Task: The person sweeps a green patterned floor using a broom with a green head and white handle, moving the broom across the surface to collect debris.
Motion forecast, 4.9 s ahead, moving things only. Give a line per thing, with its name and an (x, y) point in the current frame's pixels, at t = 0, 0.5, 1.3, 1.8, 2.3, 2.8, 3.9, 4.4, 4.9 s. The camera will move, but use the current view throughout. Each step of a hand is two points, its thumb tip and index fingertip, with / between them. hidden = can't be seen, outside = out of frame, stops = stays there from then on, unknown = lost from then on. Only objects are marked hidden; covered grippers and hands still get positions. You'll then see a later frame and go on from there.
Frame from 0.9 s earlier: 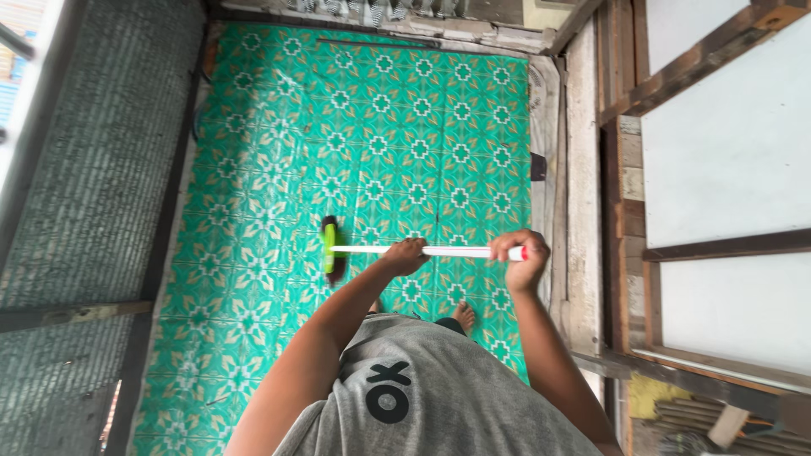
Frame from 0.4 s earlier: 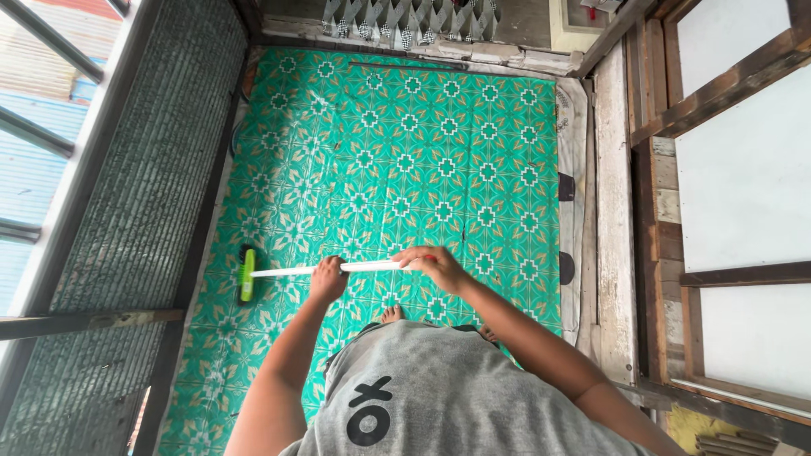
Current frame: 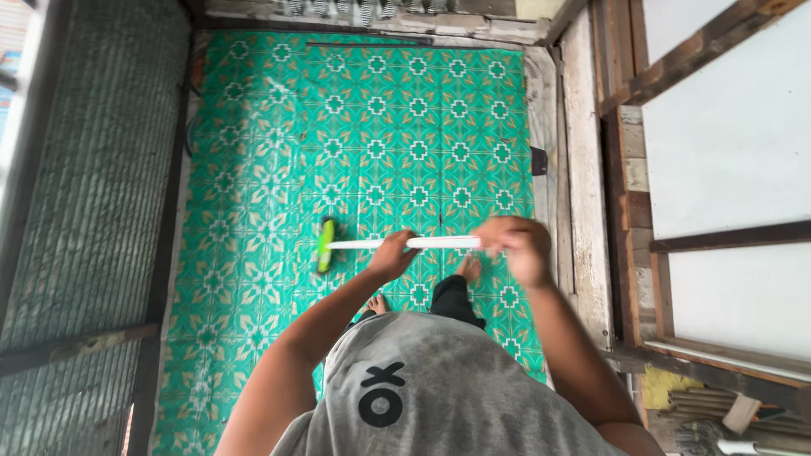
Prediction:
broom with green head and white handle: (403, 243) (577, 232) (530, 189) (447, 205) (582, 182) (510, 119) (340, 76) (382, 54) outside
left hand: (419, 249)/(416, 241) (567, 248)/(568, 235) (524, 207)/(515, 199) (458, 215)/(450, 208) (570, 202)/(565, 192) (509, 150)/(504, 142) (351, 104)/(348, 97) (390, 87)/(385, 85) (541, 47)/(542, 39)
right hand: (508, 237)/(497, 250) (686, 259)/(674, 274) (645, 159)/(635, 177) (581, 187)/(566, 203) (710, 171)/(681, 193) (629, 59)/(617, 79) (417, 35)/(410, 50) outside/(466, 15) outside

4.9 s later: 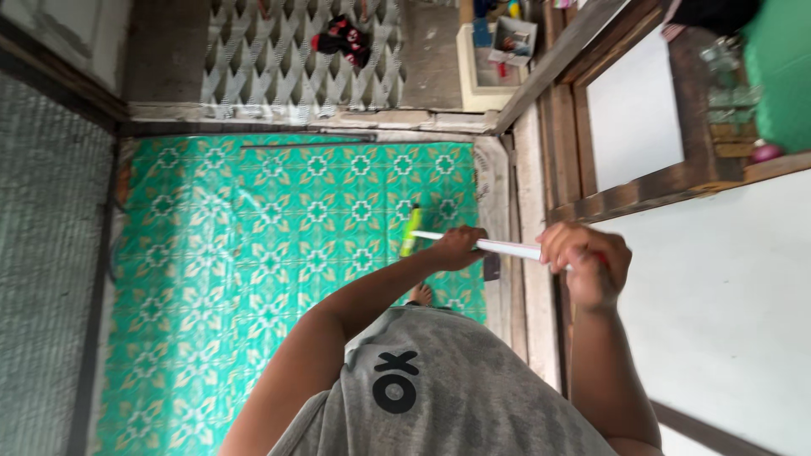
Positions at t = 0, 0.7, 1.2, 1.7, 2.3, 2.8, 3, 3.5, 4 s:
broom with green head and white handle: (482, 244) (472, 239) (397, 242) (331, 242) (238, 234) (273, 211) (369, 201) (527, 208) (413, 206)
left hand: (485, 253)/(486, 240) (479, 253)/(477, 241) (413, 256)/(412, 243) (357, 255)/(357, 246) (268, 240)/(264, 230) (299, 221)/(294, 214) (382, 216)/(378, 207) (521, 229)/(523, 217) (424, 217)/(418, 209)
right hand: (576, 251)/(563, 266) (537, 237)/(532, 248) (440, 242)/(437, 251) (348, 243)/(347, 254) (293, 221)/(280, 233) (352, 198)/(346, 209) (440, 194)/(432, 204) (572, 208)/(567, 216) (509, 193)/(493, 197)

